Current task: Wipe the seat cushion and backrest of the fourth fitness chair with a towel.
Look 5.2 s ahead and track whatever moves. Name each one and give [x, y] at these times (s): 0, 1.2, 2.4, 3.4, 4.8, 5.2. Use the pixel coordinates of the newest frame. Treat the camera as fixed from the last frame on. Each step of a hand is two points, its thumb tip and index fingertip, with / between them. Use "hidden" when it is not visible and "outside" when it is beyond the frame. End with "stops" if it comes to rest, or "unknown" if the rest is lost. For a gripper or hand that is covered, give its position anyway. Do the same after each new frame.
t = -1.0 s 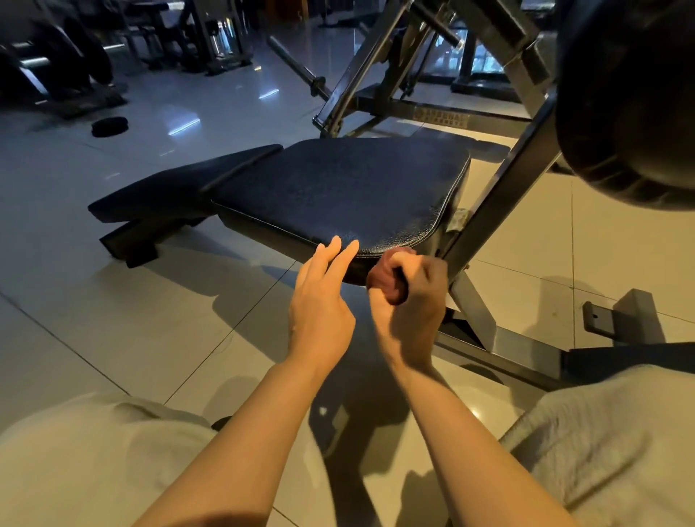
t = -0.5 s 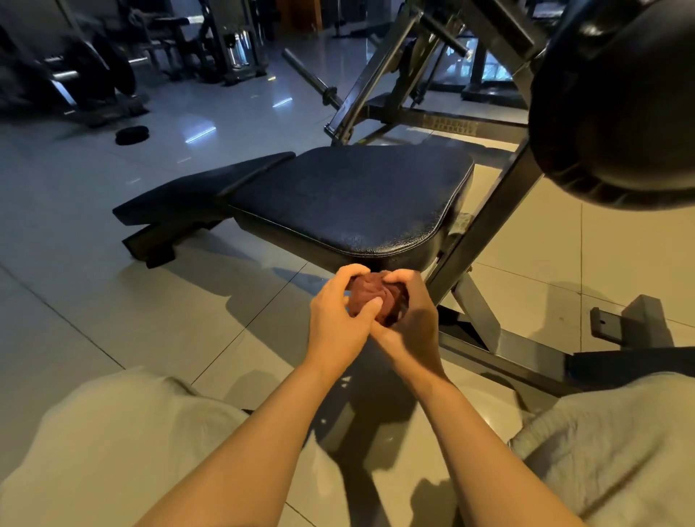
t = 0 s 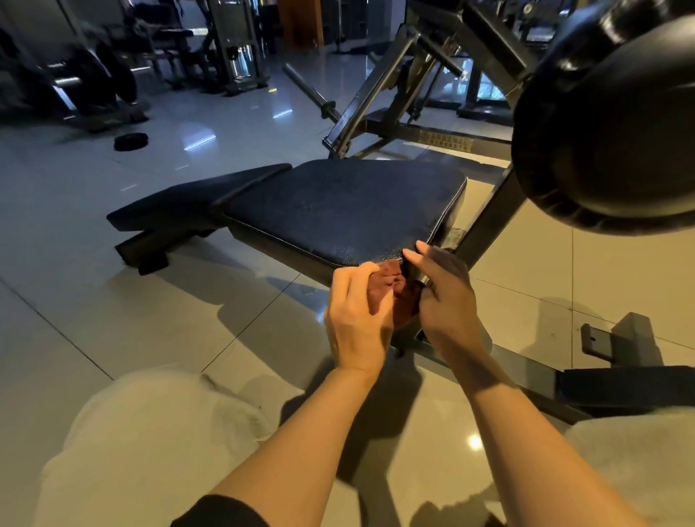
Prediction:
dark red towel: [392, 291] [433, 330] [383, 297] [247, 270] [262, 226] [279, 167]
left hand: [387, 284]/[377, 270] [424, 286]/[423, 270] [311, 302]/[329, 257] [234, 252]/[227, 239] [265, 193]/[272, 194] [279, 143]/[268, 151]
right hand: [428, 283]/[411, 249] [455, 280]/[448, 247] [389, 278]/[405, 269] [283, 267]/[278, 239] [302, 193]/[290, 188] [335, 127]/[324, 122]

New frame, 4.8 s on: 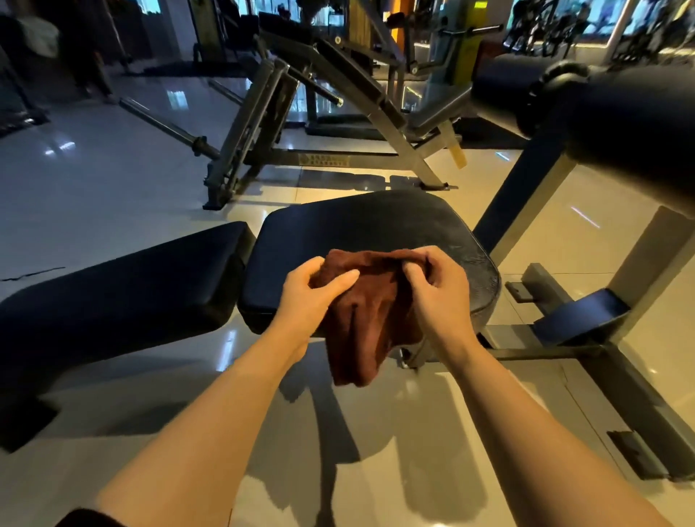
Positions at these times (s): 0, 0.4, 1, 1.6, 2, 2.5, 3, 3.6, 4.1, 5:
dark red towel: [367, 308] [330, 234] outside outside outside outside outside outside [34, 4] [133, 97]
left hand: [359, 270]/[351, 268] [318, 207]/[303, 219] outside outside unknown
right hand: [409, 257]/[396, 257] [374, 179]/[362, 176] outside outside outside outside outside outside outside [128, 104]/[141, 103]

